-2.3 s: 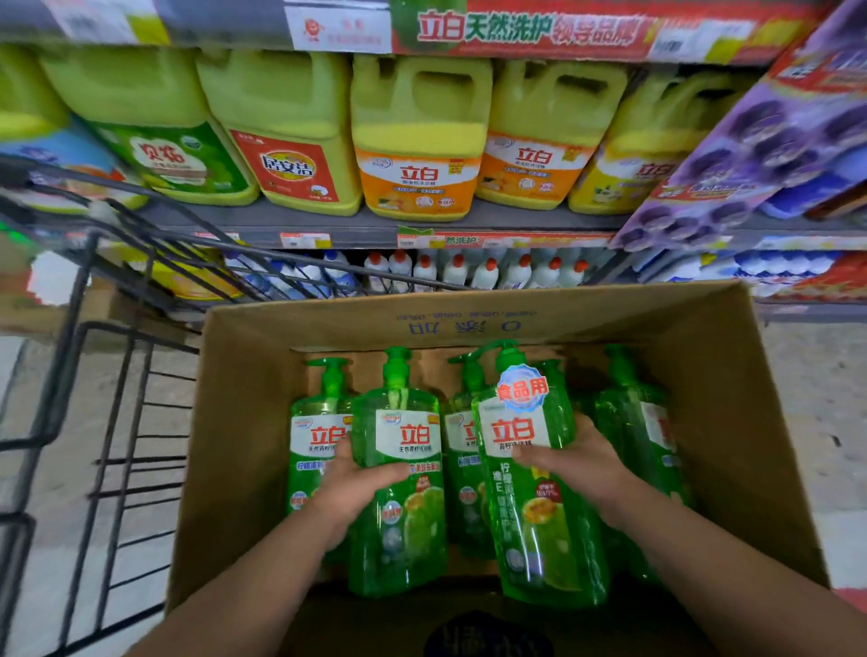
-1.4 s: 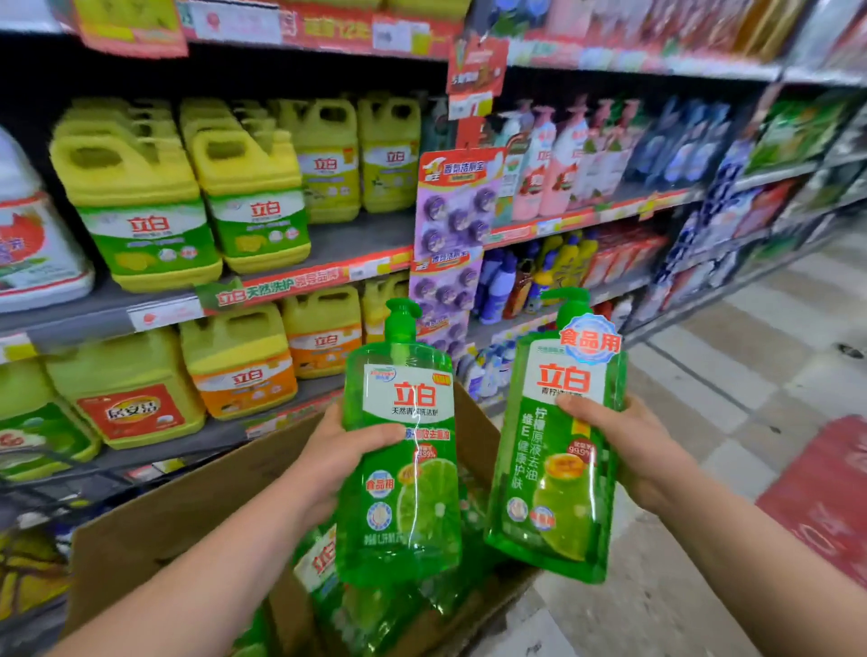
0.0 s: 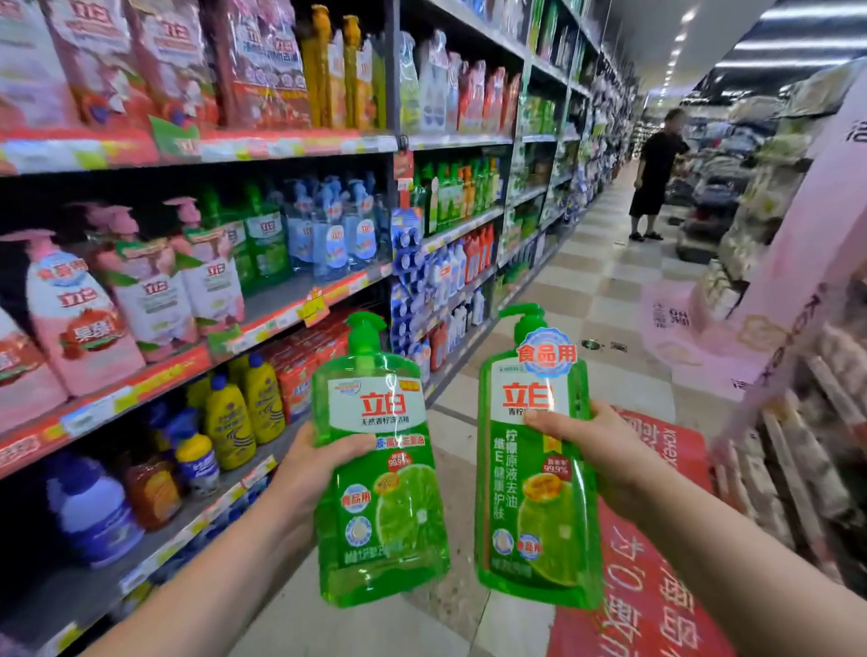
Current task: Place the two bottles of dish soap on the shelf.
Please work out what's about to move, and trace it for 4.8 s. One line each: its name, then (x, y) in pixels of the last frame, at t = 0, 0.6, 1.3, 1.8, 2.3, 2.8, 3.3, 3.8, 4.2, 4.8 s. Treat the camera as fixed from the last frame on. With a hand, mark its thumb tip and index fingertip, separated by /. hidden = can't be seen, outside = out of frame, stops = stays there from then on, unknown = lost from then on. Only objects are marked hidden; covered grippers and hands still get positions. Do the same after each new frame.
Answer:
green dish soap pump bottle: (377, 474) (432, 345) (355, 294) (306, 281) (302, 264) (305, 263) (298, 268) (293, 254) (269, 239) (263, 250)
green dish soap pump bottle with blue sticker: (538, 471) (518, 327) (394, 276) (313, 250) (287, 246) (281, 247) (284, 244) (302, 226) stops
left hand: (377, 446)/(369, 421) (428, 330)/(414, 319) (363, 277)/(322, 282) (315, 272)/(276, 271) (320, 252)/(268, 263) (322, 248)/(268, 263) (305, 257)/(264, 260) (299, 246)/(263, 239) (276, 250)/(242, 234) (266, 241)/(234, 235)
right hand: (521, 425)/(525, 409) (508, 290)/(506, 281) (384, 253)/(382, 243) (303, 229)/(303, 220) (282, 239)/(280, 224) (281, 235)/(276, 208) (287, 226)/(276, 203) (281, 225)/(252, 213) (272, 226)/(245, 199) (261, 241)/(244, 219)

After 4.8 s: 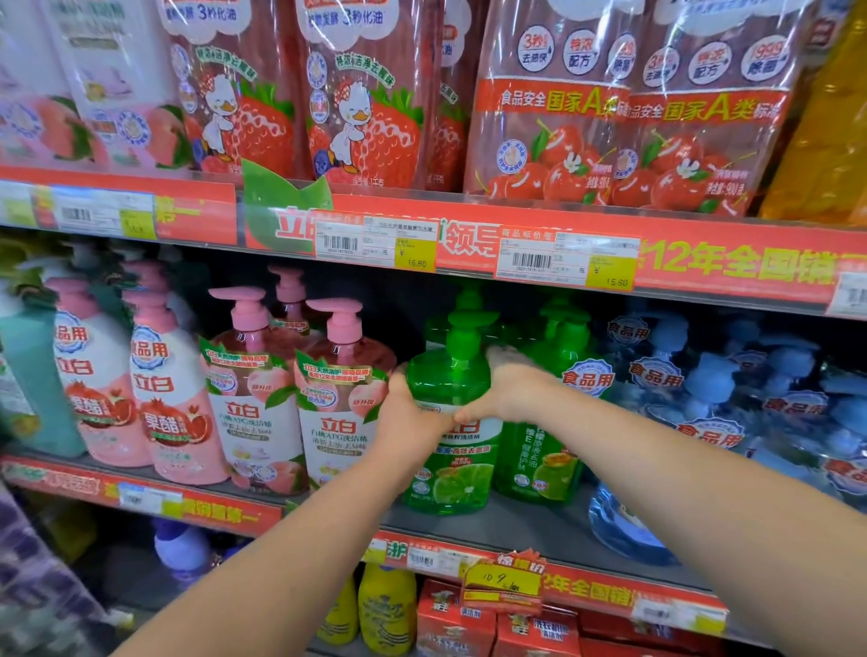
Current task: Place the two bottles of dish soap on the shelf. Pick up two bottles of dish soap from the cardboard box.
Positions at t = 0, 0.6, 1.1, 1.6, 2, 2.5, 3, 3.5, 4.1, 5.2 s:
green dish soap pump bottle: (454, 427) (461, 425) (457, 420) (461, 410) (461, 409) (459, 404) (464, 399) (465, 392) (472, 392) (472, 392)
green dish soap pump bottle with blue sticker: (553, 427) (553, 427) (553, 427) (549, 416) (550, 417) (547, 411) (548, 406) stops
left hand: (464, 417)/(428, 377) (462, 408)/(452, 354) (439, 398)/(431, 335) (462, 397)/(440, 339) (443, 394)/(439, 337) (440, 390)/(434, 340) (447, 380)/(438, 337) (444, 373)/(439, 333) (474, 387)/(465, 364) outside
right hand: (446, 415)/(481, 353) (454, 411)/(485, 358) (456, 403)/(491, 351) (548, 400)/(583, 348) (555, 409)/(590, 361) (553, 405)/(586, 357) (554, 394)/(587, 347) (553, 389)/(584, 340) (542, 412)/(557, 350) outside

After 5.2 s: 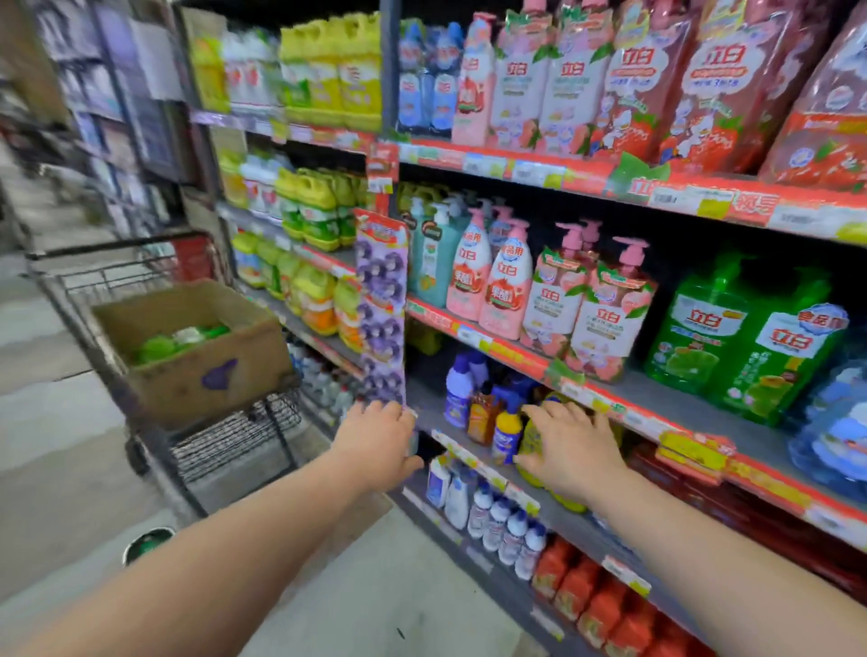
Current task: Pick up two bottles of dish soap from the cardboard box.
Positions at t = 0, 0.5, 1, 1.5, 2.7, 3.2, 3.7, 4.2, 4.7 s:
green dish soap pump bottle: hidden hidden (188, 363) (188, 363) (188, 363) (183, 364) (179, 365) (178, 358) (160, 329)
green dish soap pump bottle: hidden hidden hidden (202, 376) (202, 376) (201, 384) (200, 383) (195, 370) (183, 332)
left hand: (424, 456)/(410, 414) (141, 419)/(133, 394) (39, 376)/(30, 359) (99, 312)/(91, 304) (182, 355)/(186, 350) (187, 360)/(174, 357) (182, 361)/(180, 368) (182, 355)/(176, 361) (165, 326)/(163, 330)
right hand: (508, 450)/(522, 398) (219, 398)/(240, 354) (101, 354)/(117, 322) (181, 303)/(195, 287) (215, 362)/(230, 372) (215, 371)/(219, 382) (213, 370)/(212, 380) (203, 353)/(212, 370) (187, 316)/(205, 332)

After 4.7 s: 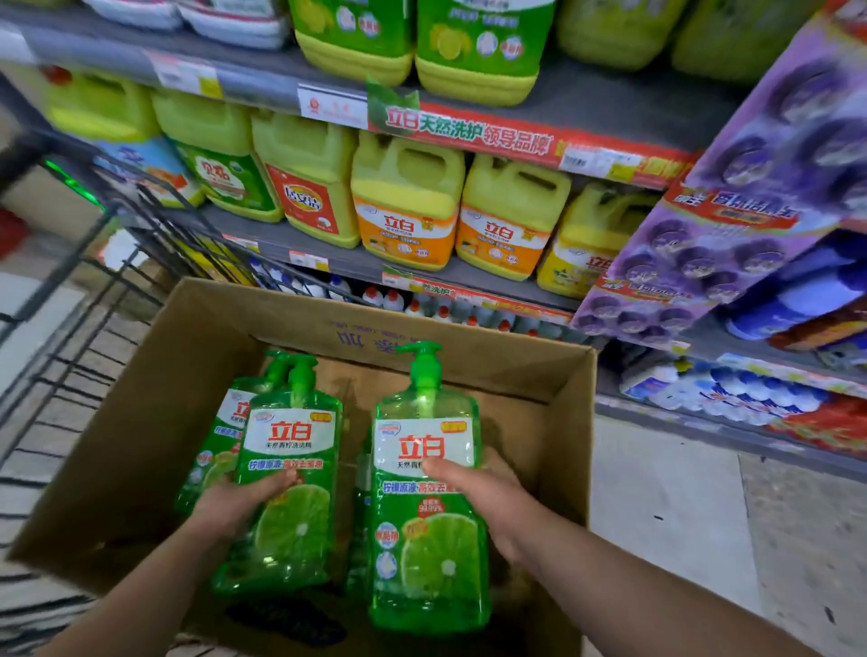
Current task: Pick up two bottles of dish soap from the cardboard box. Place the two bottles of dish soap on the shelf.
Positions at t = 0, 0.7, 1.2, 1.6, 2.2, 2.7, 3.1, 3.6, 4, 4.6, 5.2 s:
green dish soap pump bottle: (284, 488) (786, 580) outside outside outside outside outside outside outside outside outside
green dish soap pump bottle: (427, 504) outside outside outside outside outside outside outside outside outside outside
left hand: (298, 481)/(284, 480) outside/(770, 536) outside outside outside outside outside outside outside outside outside
right hand: (413, 469)/(436, 455) outside outside unknown

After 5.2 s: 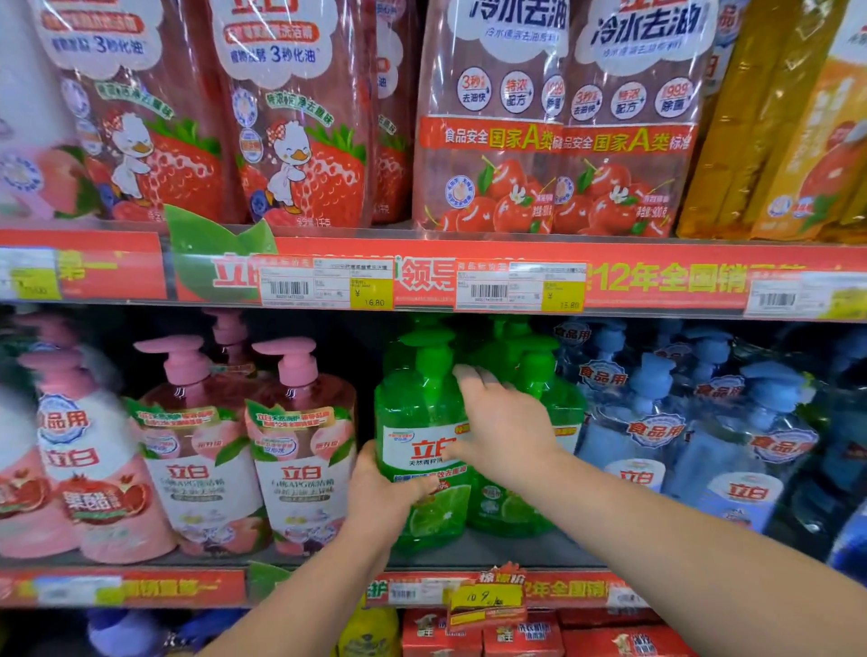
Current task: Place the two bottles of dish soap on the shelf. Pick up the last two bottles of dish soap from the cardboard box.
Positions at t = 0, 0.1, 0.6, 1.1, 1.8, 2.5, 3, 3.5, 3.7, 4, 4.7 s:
green dish soap pump bottle: (424, 454) (424, 456) (429, 459) (429, 458) (433, 446) (430, 437) (434, 439) (434, 439) (434, 439) hidden hidden
green dish soap pump bottle: (531, 454) (531, 454) (531, 454) (530, 456) (526, 445) (519, 434) (520, 435) (520, 435) (520, 435) hidden hidden
left hand: (438, 487)/(407, 446) (437, 491)/(406, 450) (446, 442)/(403, 362) (434, 438)/(400, 345) (431, 429)/(404, 338) (426, 426)/(399, 347) (432, 444)/(410, 390) (309, 604)/(270, 553) outside/(153, 644) outside unknown
right hand: (440, 443)/(449, 358) (439, 446)/(451, 366) (431, 451)/(447, 371) (541, 448)/(562, 355) (544, 439)/(554, 369) (534, 436)/(550, 357) (528, 447)/(536, 397) (370, 575)/(365, 502) (289, 631)/(288, 552) outside unknown

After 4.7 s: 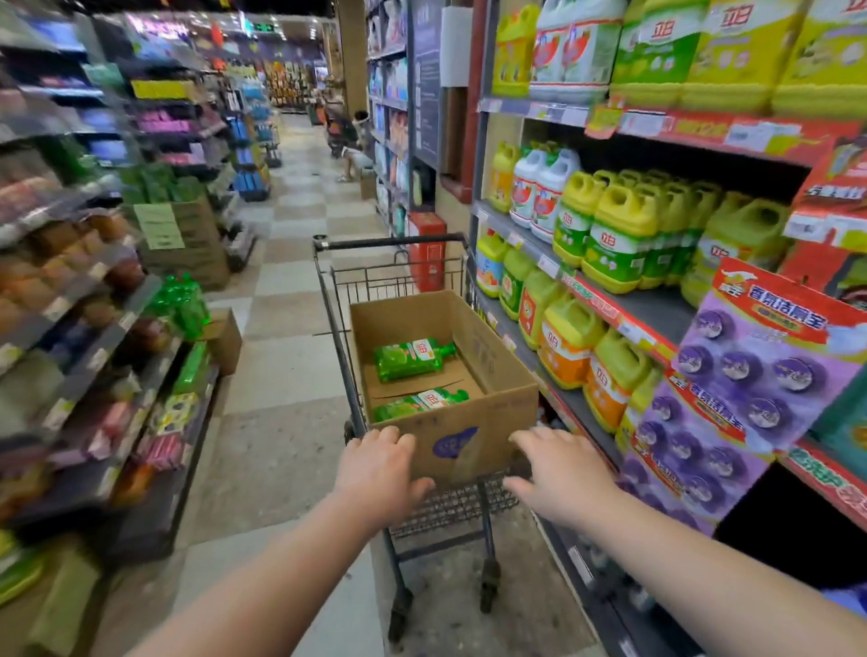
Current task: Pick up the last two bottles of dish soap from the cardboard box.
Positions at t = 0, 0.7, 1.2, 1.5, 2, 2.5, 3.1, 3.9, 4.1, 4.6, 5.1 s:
green dish soap pump bottle: (410, 358) (410, 358) (410, 358) (410, 358) (410, 358) (408, 356) (410, 372) (413, 341) (419, 322) (417, 334) (345, 487)
green dish soap pump bottle: (420, 404) (420, 404) (420, 404) (420, 404) (420, 404) (417, 408) (413, 410) (419, 368) (422, 345) (372, 369) (148, 627)
left hand: (436, 476)/(414, 441) (364, 351)/(353, 338) (330, 315)/(331, 305) (354, 316)/(360, 306) (394, 323)/(398, 318) (417, 350)/(414, 346) (421, 362)/(421, 354) (420, 329)/(426, 331) (424, 307)/(434, 313) (411, 310)/(445, 328) (318, 450)/(388, 496)
right hand: (496, 471)/(505, 428) (412, 362)/(420, 348) (378, 354)/(397, 347) (395, 365)/(417, 366) (409, 371)/(437, 398) (423, 395)/(430, 415) (416, 383)/(420, 427) (422, 354)/(438, 372) (425, 330)/(443, 348) (388, 354)/(395, 359) (176, 599)/(148, 651)

